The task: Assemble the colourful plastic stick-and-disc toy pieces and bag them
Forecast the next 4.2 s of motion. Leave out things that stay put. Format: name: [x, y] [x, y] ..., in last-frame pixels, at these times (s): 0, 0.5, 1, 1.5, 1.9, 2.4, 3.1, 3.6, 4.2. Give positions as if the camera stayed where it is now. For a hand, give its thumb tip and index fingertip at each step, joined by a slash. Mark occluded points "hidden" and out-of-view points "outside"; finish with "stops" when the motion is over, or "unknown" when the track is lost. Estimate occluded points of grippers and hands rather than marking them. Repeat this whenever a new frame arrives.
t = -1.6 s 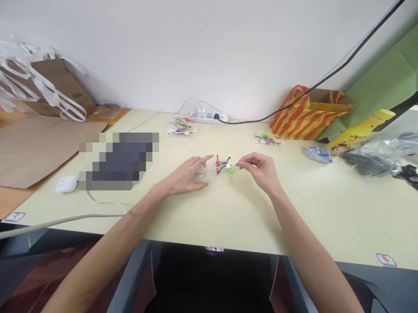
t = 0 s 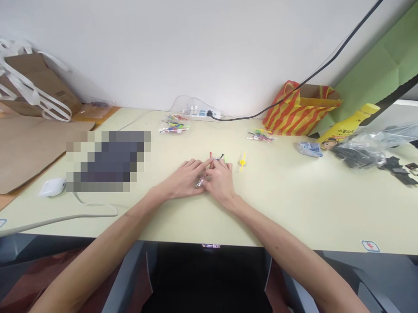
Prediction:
clear plastic bag: [200, 180] [201, 174] [194, 172] [194, 172] [192, 172] [195, 173] stops
red stick-and-disc piece: [211, 159] [211, 159] [211, 159] [210, 164] [207, 152] [218, 161] [203, 170] [194, 176] [191, 180]
left hand: [206, 187]/[215, 160] [205, 185]/[212, 157] [198, 183]/[205, 154] [197, 184]/[205, 155] [197, 184]/[204, 155] [200, 182]/[204, 155] [201, 182]/[205, 155] [202, 182]/[208, 157] [204, 184]/[209, 158]
right hand: [203, 176]/[204, 181] [215, 161]/[216, 164] [214, 158]/[213, 158] [210, 154]/[207, 150] [209, 142]/[208, 141] [233, 153]/[235, 152] [216, 168]/[217, 169] [210, 175]/[208, 176] [207, 177]/[204, 180]

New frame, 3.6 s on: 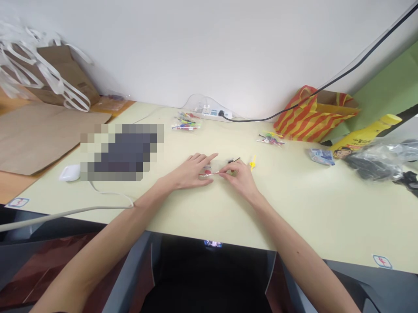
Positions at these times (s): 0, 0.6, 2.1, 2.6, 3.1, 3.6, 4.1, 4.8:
black stick-and-disc piece: [232, 161] [232, 161] [232, 164] [238, 151] [230, 167] [214, 170] [209, 174] hidden
right hand: [221, 173]/[218, 174] [217, 175]/[214, 177] [232, 165]/[229, 166] [240, 153]/[235, 150] [230, 170]/[228, 165] [222, 170]/[220, 171] [214, 173]/[212, 176] [211, 176]/[208, 179]

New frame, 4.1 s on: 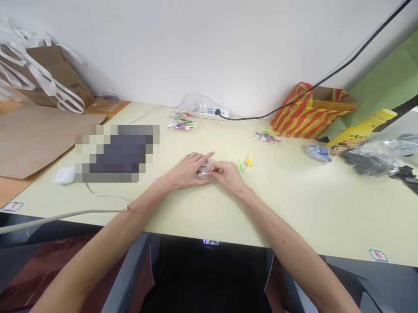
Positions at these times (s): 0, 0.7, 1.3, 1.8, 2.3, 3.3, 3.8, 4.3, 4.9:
green stick-and-disc piece: [240, 166] [240, 166] [240, 166] [240, 166] [241, 153] [225, 162] [222, 161] [225, 159] [221, 160]
right hand: [210, 173]/[208, 175] [208, 175]/[205, 179] [228, 164]/[232, 161] [235, 167]/[232, 169] [238, 155]/[241, 150] [227, 161]/[230, 157] [227, 162]/[225, 161] [235, 161]/[230, 161] [234, 160]/[231, 158]

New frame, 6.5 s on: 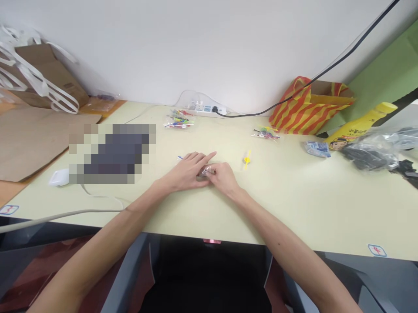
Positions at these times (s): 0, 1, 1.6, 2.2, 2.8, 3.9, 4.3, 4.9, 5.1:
clear plastic bag: [203, 171] [201, 169] [205, 174] [205, 174] [204, 174] [205, 163] [202, 167] [200, 169] [198, 170]
yellow stick-and-disc piece: [247, 160] [236, 158] [208, 175] [202, 177] hidden hidden [196, 179] [202, 173] [202, 172]
left hand: [210, 181]/[218, 155] [207, 178]/[211, 151] [213, 186]/[219, 157] [214, 183]/[219, 156] [211, 180]/[219, 157] [211, 173]/[208, 143] [200, 155]/[202, 144] [200, 156]/[203, 151] [200, 155]/[202, 151]
right hand: [206, 173]/[200, 178] [244, 159]/[240, 160] [217, 173]/[212, 178] [213, 170]/[216, 170] [206, 178]/[205, 173] [209, 171]/[220, 153] [221, 165]/[224, 149] [220, 158]/[224, 148] [213, 164]/[216, 157]

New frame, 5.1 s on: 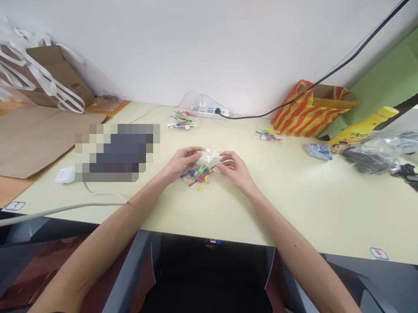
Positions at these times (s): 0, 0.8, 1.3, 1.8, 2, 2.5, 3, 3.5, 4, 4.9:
clear plastic bag: [202, 170] [203, 175] [213, 173] [221, 172] [222, 171] [223, 169] [221, 170] [219, 169] [217, 171] [217, 172]
red stick-and-disc piece: [199, 178] [202, 182] [215, 179] [224, 180] [225, 178] [227, 177] [224, 176] [222, 176] [220, 179] [221, 180]
green stick-and-disc piece: [199, 170] [203, 174] [213, 169] [220, 172] [221, 171] [222, 169] [220, 168] [219, 168] [217, 170] [216, 172]
yellow stick-and-disc piece: [206, 172] [209, 182] [221, 178] [228, 182] [229, 178] [230, 175] [229, 173] [228, 172] [225, 176] [225, 177]
left hand: [203, 155]/[205, 151] [206, 155]/[210, 154] [224, 153]/[220, 157] [221, 151]/[217, 156] [220, 151]/[216, 155] [216, 148]/[216, 148] [217, 149]/[217, 153] [217, 151]/[216, 143] [218, 149]/[217, 147] [215, 148]/[214, 145]
right hand: [217, 164]/[219, 157] [216, 171]/[222, 171] [230, 161]/[234, 163] [232, 158]/[237, 151] [235, 155]/[238, 147] [239, 154]/[236, 150] [241, 151]/[239, 155] [236, 153]/[236, 151] [236, 154]/[239, 155] [236, 155]/[232, 153]

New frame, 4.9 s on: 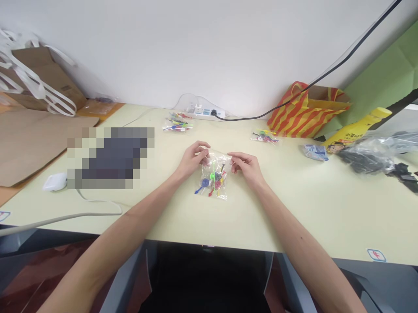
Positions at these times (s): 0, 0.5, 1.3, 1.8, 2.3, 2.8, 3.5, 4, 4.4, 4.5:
clear plastic bag: [213, 176] [216, 176] [217, 176] [217, 177] [216, 177] [216, 176] [238, 159] [263, 146] [259, 143] [259, 143]
red stick-and-disc piece: [217, 184] [219, 185] [220, 184] [220, 185] [220, 185] [220, 184] [238, 164] hidden hidden hidden
green stick-and-disc piece: [212, 176] [215, 177] [216, 176] [215, 177] [215, 177] [215, 175] [237, 157] [265, 145] [262, 142] [262, 142]
left hand: [211, 151]/[210, 149] [211, 151]/[212, 150] [212, 152]/[213, 151] [209, 153]/[213, 154] [214, 155]/[211, 151] [214, 155]/[211, 150] [205, 147]/[205, 142] [184, 140]/[188, 135] [184, 147]/[187, 144] [184, 147]/[187, 144]
right hand: [232, 158]/[228, 156] [234, 157]/[231, 152] [236, 159]/[232, 157] [237, 159]/[232, 160] [232, 158]/[234, 154] [232, 158]/[234, 155] [256, 151]/[261, 151] [276, 156]/[285, 158] [269, 154]/[273, 154] unknown

